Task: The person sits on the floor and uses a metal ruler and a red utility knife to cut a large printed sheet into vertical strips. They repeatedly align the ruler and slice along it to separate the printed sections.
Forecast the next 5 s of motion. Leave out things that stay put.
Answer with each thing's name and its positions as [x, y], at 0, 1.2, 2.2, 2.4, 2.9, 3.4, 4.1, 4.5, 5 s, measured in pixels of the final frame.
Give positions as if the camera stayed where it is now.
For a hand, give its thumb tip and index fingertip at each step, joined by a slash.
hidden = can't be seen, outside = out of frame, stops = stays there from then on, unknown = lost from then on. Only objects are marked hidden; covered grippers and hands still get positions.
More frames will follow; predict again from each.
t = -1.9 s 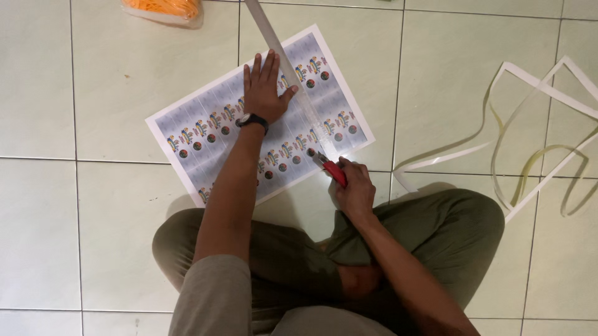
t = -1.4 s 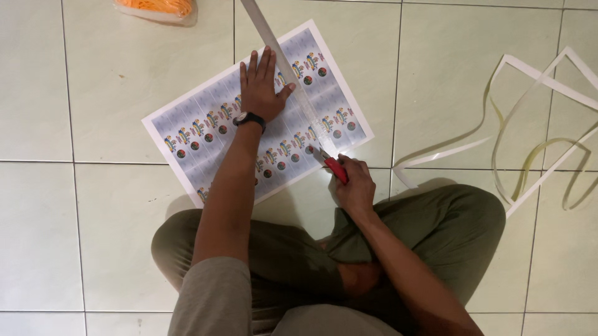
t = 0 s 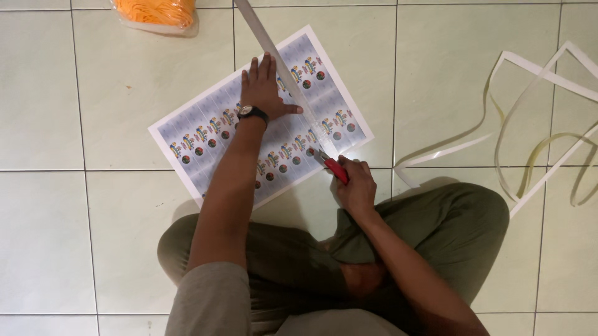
long metal ruler: [296, 91] [295, 91] [298, 99] [299, 100] [299, 101] [300, 102] [304, 101] stops
red utility knife: [335, 168] [334, 167] [287, 62] [285, 61] [289, 68] [315, 112] [316, 117] [337, 152] [344, 165]
left hand: [304, 111]/[272, 58] [306, 114]/[272, 58] [305, 115]/[272, 58] [305, 114]/[271, 59] [302, 113]/[272, 59] [305, 114]/[269, 59] [309, 119]/[289, 89] [309, 117]/[287, 96] [309, 117]/[288, 100]
right hand: [342, 180]/[339, 161] [342, 178]/[338, 159] [291, 72]/[284, 58] [291, 73]/[280, 57] [293, 82]/[290, 65] [321, 132]/[314, 104] [324, 134]/[319, 113] [337, 167]/[336, 146] [349, 183]/[349, 163]

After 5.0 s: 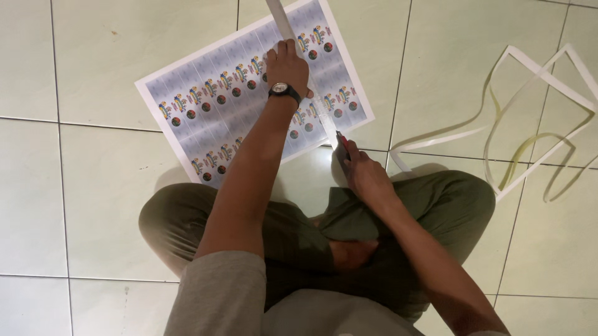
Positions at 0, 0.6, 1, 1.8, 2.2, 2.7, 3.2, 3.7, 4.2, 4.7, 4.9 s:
long metal ruler: [307, 79] [309, 79] [303, 67] [298, 64] [299, 64] [298, 63] [299, 65] [300, 65] [301, 69] stops
large printed sheet: [255, 99] [255, 99] [258, 98] [270, 98] stops
left hand: [311, 93]/[291, 71] [313, 96]/[289, 62] [268, 111]/[240, 46] [274, 117]/[248, 61] [279, 103]/[250, 50] [297, 65]/[277, 29] [300, 68]/[285, 31] stops
right hand: [348, 164]/[349, 144] [342, 163]/[353, 159] [340, 157]/[349, 153] [335, 162]/[343, 149] [336, 163]/[342, 147] [337, 163]/[341, 140] stops

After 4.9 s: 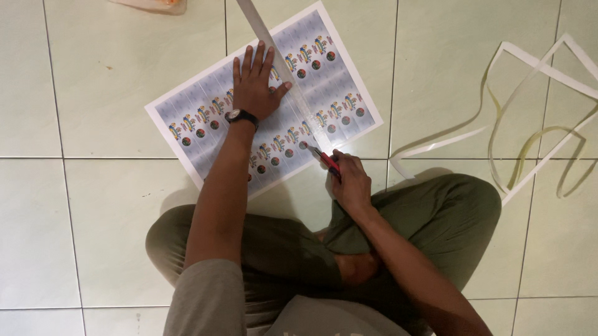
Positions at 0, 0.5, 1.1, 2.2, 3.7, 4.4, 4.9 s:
red utility knife: [329, 161] [328, 161] [329, 159] [328, 159] [284, 47] [278, 48] [295, 83]
left hand: [289, 82]/[272, 48] [290, 82]/[272, 49] [290, 83]/[272, 48] [290, 83]/[273, 48] [292, 100]/[266, 48] [291, 100]/[267, 48] [298, 99]/[267, 47]
right hand: [334, 173]/[333, 154] [333, 178]/[336, 151] [334, 177]/[336, 150] [335, 176]/[336, 149] [283, 61]/[285, 43] [278, 61]/[279, 39] [297, 94]/[292, 73]

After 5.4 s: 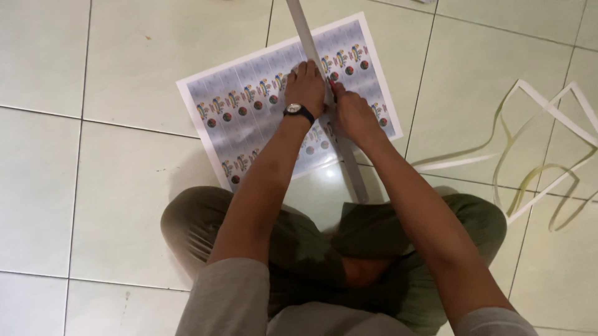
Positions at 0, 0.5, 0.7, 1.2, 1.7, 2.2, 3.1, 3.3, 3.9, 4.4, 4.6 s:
long metal ruler: [326, 91] [326, 95] [327, 97] [325, 95] [325, 95] [324, 90] [318, 82] [319, 84] stops
red utility knife: [335, 91] [348, 133] [354, 149] [358, 163] [360, 165] [354, 158] [338, 169] [338, 170] [341, 170] [345, 169] [346, 169]
large printed sheet: [290, 108] [290, 108] [290, 108] [290, 108] [290, 108] [295, 108] [307, 106] stops
left hand: [323, 101]/[315, 68] [328, 105]/[313, 64] [328, 104]/[312, 68] [327, 106]/[312, 69] [327, 106]/[311, 66] [299, 108]/[278, 49] [309, 110]/[289, 67] [315, 92]/[301, 53] [322, 86]/[309, 49] stops
right hand: [342, 109]/[335, 85] [348, 149]/[348, 126] [354, 164]/[357, 145] [362, 183]/[364, 161] [367, 191]/[366, 166] [355, 178]/[361, 168] [347, 185]/[351, 173] [348, 181]/[350, 171] [352, 183]/[350, 175] [350, 178]/[352, 162] [353, 180]/[351, 171]

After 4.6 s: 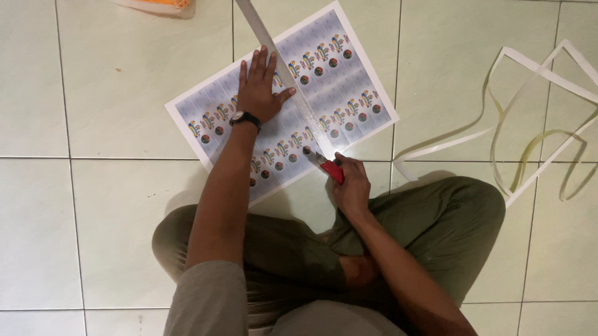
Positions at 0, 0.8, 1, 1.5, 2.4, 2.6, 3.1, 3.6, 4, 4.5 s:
red utility knife: [331, 169] [331, 168] [331, 169] [330, 166] [289, 54] [287, 52] [284, 56] [299, 83] [313, 113] [313, 113]
left hand: [293, 89]/[274, 53] [294, 89]/[274, 54] [293, 89]/[274, 53] [302, 111]/[274, 51] [303, 112]/[271, 52] [304, 111]/[271, 52] [303, 111]/[272, 52] [298, 107]/[271, 51] [303, 111]/[272, 54] [306, 119]/[282, 83]
right hand: [339, 179]/[335, 170] [339, 178]/[335, 163] [338, 175]/[335, 157] [337, 174]/[337, 154] [291, 62]/[292, 42] [289, 60]/[288, 41] [287, 65]/[283, 43] [301, 100]/[294, 73] [318, 133]/[313, 102] [324, 133]/[313, 102]

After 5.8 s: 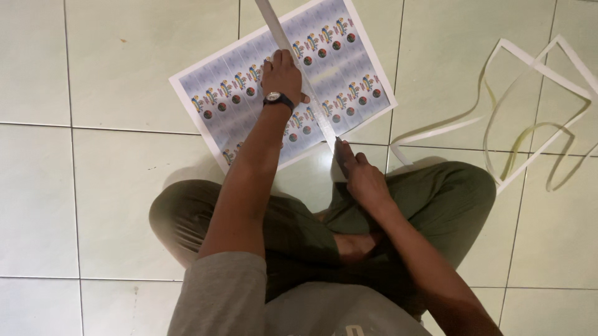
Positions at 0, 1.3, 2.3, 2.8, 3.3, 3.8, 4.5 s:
long metal ruler: [303, 82] [292, 68] [296, 67] [298, 66] stops
red utility knife: [343, 152] [333, 148] stops
large printed sheet: [283, 91] [301, 84] stops
left hand: [307, 100]/[285, 69] [288, 103]/[264, 60] [297, 69]/[278, 33] stops
right hand: [350, 171]/[346, 142] [336, 160]/[341, 149] [340, 162]/[339, 154] [341, 162]/[338, 149] [340, 161]/[341, 139] [341, 162]/[339, 155] [343, 162]/[340, 143]

